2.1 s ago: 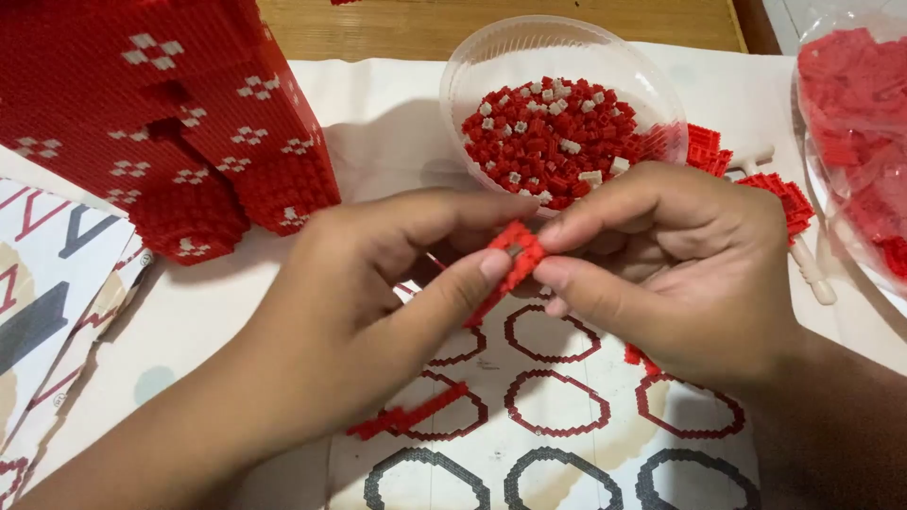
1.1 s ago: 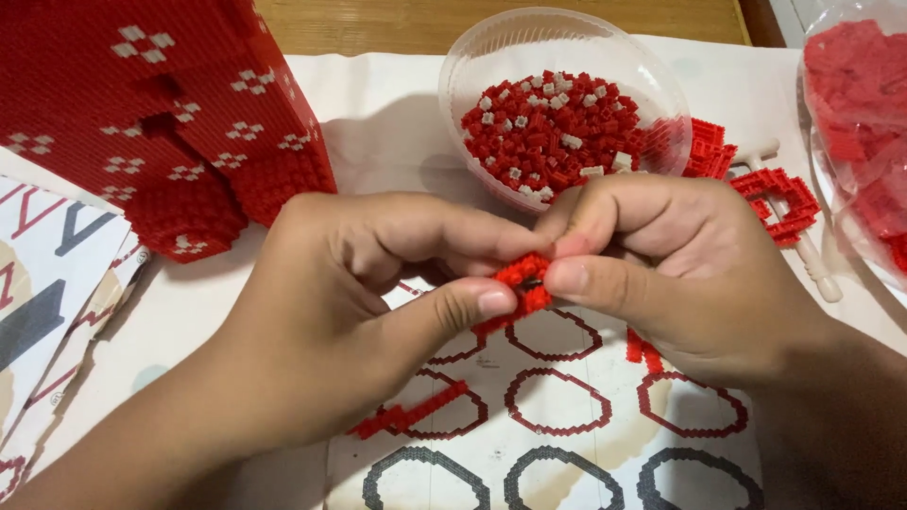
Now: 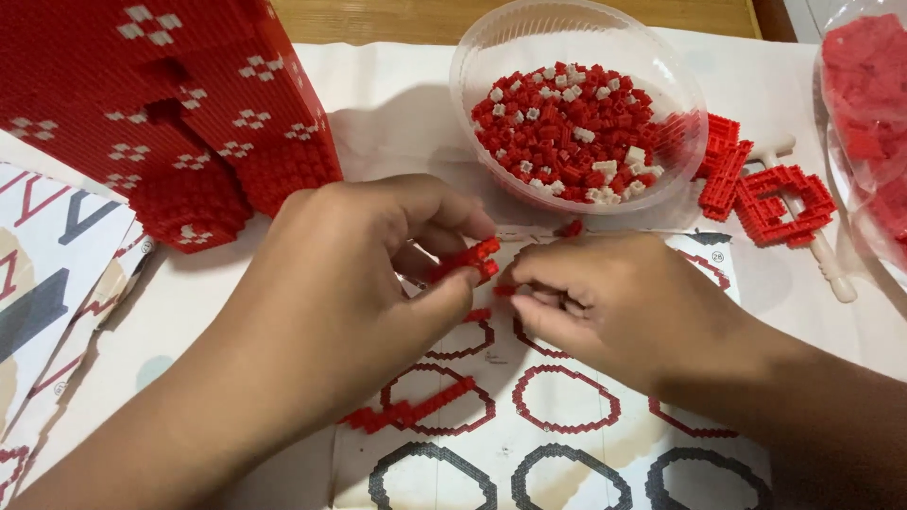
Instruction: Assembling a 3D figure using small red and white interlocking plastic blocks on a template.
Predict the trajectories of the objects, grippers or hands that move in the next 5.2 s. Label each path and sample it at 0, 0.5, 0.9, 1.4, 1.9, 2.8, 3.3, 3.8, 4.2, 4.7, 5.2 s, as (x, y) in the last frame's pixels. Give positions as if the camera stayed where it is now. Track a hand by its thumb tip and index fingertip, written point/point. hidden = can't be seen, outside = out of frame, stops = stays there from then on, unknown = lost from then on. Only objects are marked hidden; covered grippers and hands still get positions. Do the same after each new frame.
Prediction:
small red block assembly: (469, 262) (501, 243) (534, 275) (484, 201) (513, 204) (535, 243) (542, 245) (516, 250) (522, 240) (524, 248) (528, 255)
left hand: (467, 279)/(488, 255) (532, 273)/(522, 230) (559, 304)/(551, 267) (483, 193)/(507, 157) (478, 207)/(514, 175) (512, 257)/(514, 177) (514, 253)/(522, 194) (503, 278)/(548, 211) (531, 260)/(546, 227) (530, 265)/(547, 229) (530, 275)/(548, 243)
right hand: (519, 305)/(536, 313) (549, 253)/(549, 223) (578, 279)/(596, 259) (514, 284)/(501, 276) (508, 300)/(504, 265) (584, 261)/(599, 199) (565, 277)/(559, 279) (557, 250)/(546, 235) (564, 238)/(562, 222) (566, 248)/(572, 240) (573, 249)/(583, 242)

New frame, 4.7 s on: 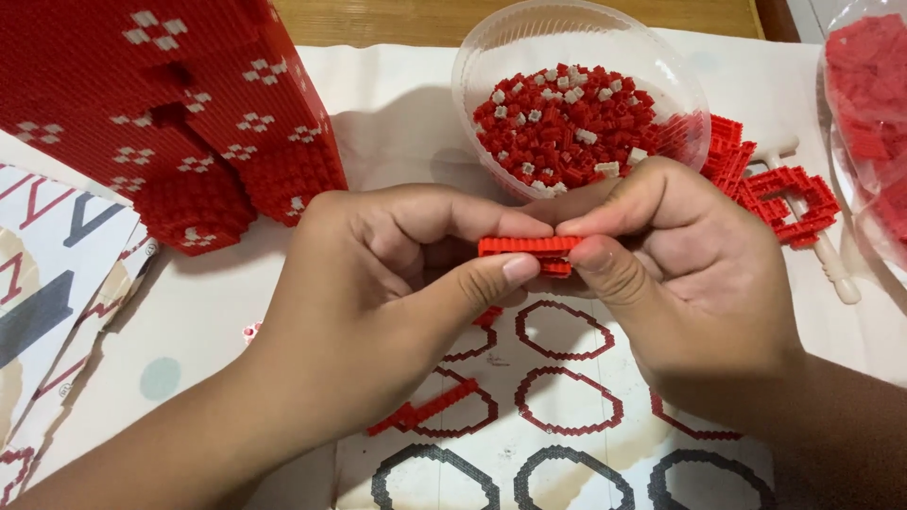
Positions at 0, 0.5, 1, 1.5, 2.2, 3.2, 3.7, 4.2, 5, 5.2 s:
small red block assembly: (529, 252) (533, 260) (540, 267) (544, 273) (467, 184) (528, 241) (600, 331) (500, 201) (540, 241) (532, 252)
left hand: (535, 271)/(552, 234) (535, 280)/(553, 247) (544, 289)/(567, 255) (546, 301)/(569, 265) (486, 208)/(516, 110) (537, 273)/(556, 225) (599, 347)/(632, 322) (480, 206)/(517, 168) (524, 242)/(550, 207) (523, 242)/(540, 228)
right hand: (571, 252)/(577, 244) (579, 254)/(588, 246) (593, 258)/(595, 254) (601, 265)/(602, 254) (514, 299)/(493, 273) (571, 247)/(578, 240) (610, 232)/(607, 232) (536, 299)/(533, 302) (559, 245)/(560, 237) (549, 259)/(550, 243)

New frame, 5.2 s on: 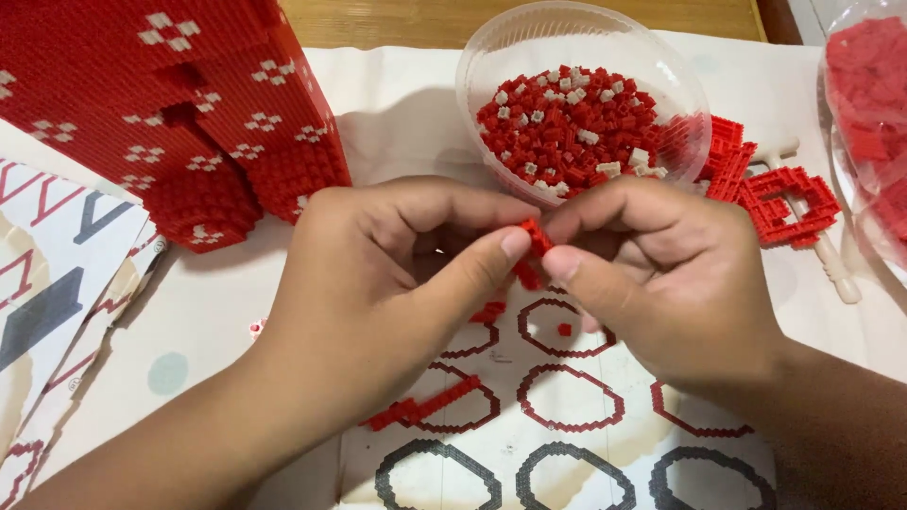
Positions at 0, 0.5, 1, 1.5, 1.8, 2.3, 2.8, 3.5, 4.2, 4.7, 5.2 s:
small red block assembly: (533, 248) (546, 264) (547, 270) (486, 182) (505, 201) (533, 224) (580, 306) (513, 210) (534, 245) (537, 250) (549, 248)
left hand: (523, 238)/(540, 224) (532, 256)/(554, 238) (530, 267)/(552, 237) (467, 170)/(458, 89) (484, 188)/(495, 162) (534, 236)/(539, 210) (592, 340)/(590, 303) (507, 215)/(517, 199) (541, 254)/(550, 233) (541, 257)/(553, 249) (550, 255)/(556, 236)
right hand: (550, 256)/(551, 240) (559, 261)/(566, 260) (564, 273)/(577, 270) (530, 289)/(522, 289) (531, 284)/(521, 218) (563, 250)/(563, 220) (606, 183)/(605, 192) (564, 251)/(562, 215) (560, 263)/(559, 258) (563, 263)/(558, 252) (575, 266)/(571, 252)

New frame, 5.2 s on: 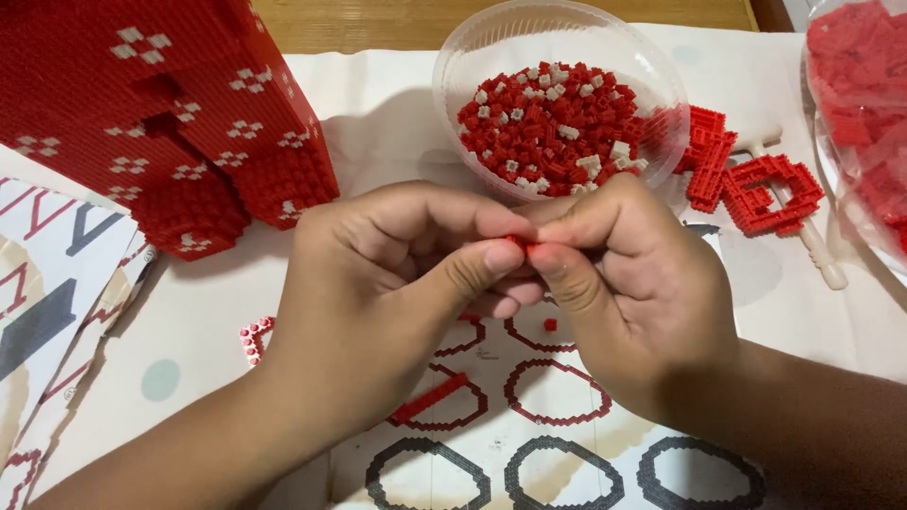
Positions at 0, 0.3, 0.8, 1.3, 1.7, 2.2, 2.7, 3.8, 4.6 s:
small red block assembly: (517, 245) (514, 239) (505, 245) (499, 253) (504, 255) (510, 270) (506, 259) (510, 235) (494, 265)
left hand: (515, 252)/(523, 233) (511, 247)/(523, 235) (501, 267)/(519, 204) (488, 270)/(519, 208) (495, 266)/(469, 283) (454, 282)/(433, 297) (490, 280)/(405, 289) (504, 248)/(507, 223) (507, 289)/(451, 248)
right hand: (544, 262)/(541, 248) (541, 253)/(534, 241) (563, 244)/(525, 227) (514, 267)/(505, 263) (527, 268)/(518, 260) (525, 293)/(535, 291) (521, 279)/(522, 276) (525, 268)/(525, 223) (509, 288)/(504, 254)

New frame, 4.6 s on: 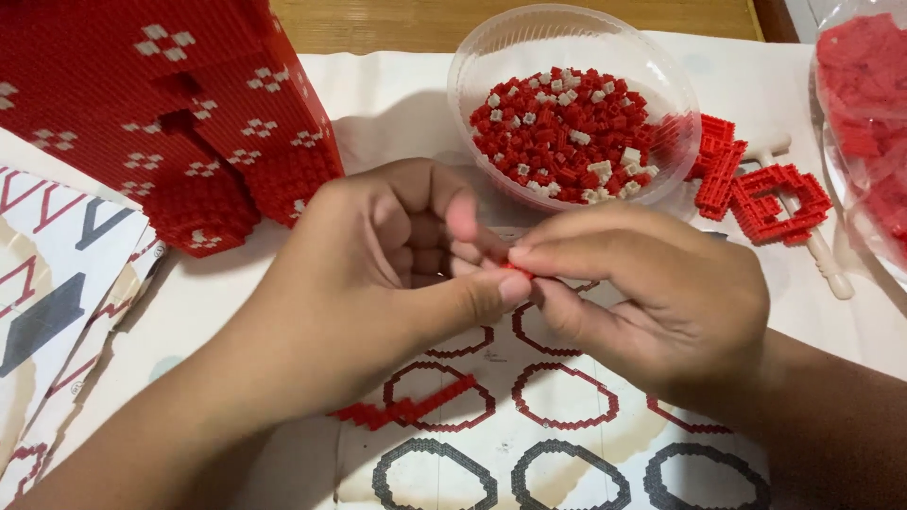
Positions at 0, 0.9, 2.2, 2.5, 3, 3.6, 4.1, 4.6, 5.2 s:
small red block assembly: (514, 268) (498, 285) (460, 266) (457, 261) hidden hidden hidden hidden hidden
long stepped red block strip: (404, 411) (404, 411) (404, 411) (404, 411) (443, 377) (404, 392) (408, 385) (438, 370) (426, 366)
short L-shaped red block piece: (476, 312) (476, 312) (476, 312) (476, 312) (476, 312) (476, 312) (487, 296) (492, 303) (492, 303)
tiny red block: (560, 327) (560, 327) (560, 327) (560, 327) (560, 327) (547, 311) hidden hidden hidden
left hand: (527, 292)/(473, 249) (501, 293)/(439, 262) (431, 278)/(453, 264) (437, 279)/(457, 257) (453, 415)/(359, 379) (365, 414)/(364, 372) (388, 429)/(362, 384) (445, 396)/(383, 371) (446, 405)/(372, 381)
right hand: (528, 291)/(524, 257) (565, 301)/(506, 264) (516, 294)/(517, 277) (526, 283)/(516, 268) (588, 351)/(585, 320) (545, 317)/(536, 300) (505, 321)/(470, 316) (499, 361)/(484, 351) (533, 293)/(515, 280)

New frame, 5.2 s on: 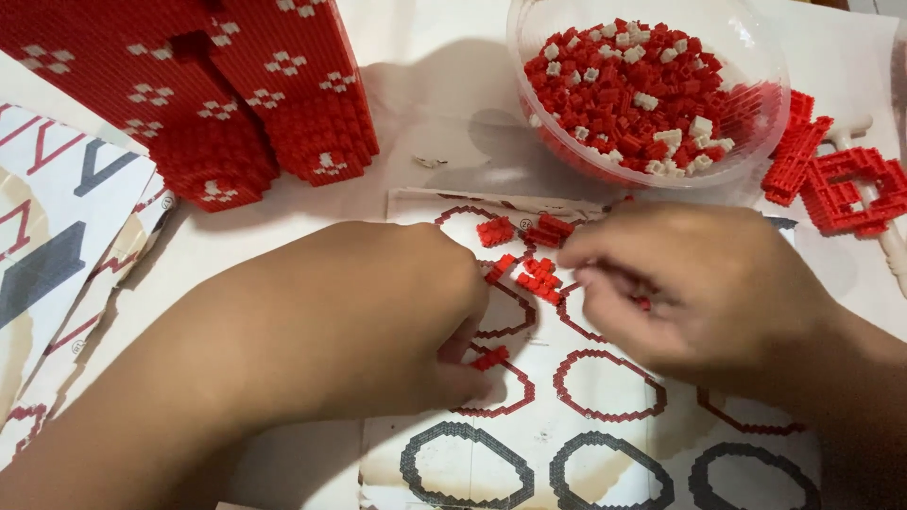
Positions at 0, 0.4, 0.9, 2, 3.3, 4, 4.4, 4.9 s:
long stepped red block strip: (486, 360) (450, 385) (446, 388) (449, 400) stops
small red block: hidden hidden (555, 276) (525, 326) (526, 348) (515, 369) stops
left hand: (486, 397)/(407, 366) (474, 364)/(387, 341) (468, 378)/(391, 349) (455, 383)/(394, 361) (466, 389)/(407, 350) (477, 400)/(400, 356) (471, 392)/(409, 349) (469, 391)/(411, 354)
right hand: (588, 279)/(565, 264) (618, 266)/(564, 255) (581, 279)/(574, 287) (534, 341)/(555, 337) (533, 364)/(552, 378) (523, 384)/(542, 387) (522, 382)/(542, 390) (525, 376)/(541, 387)

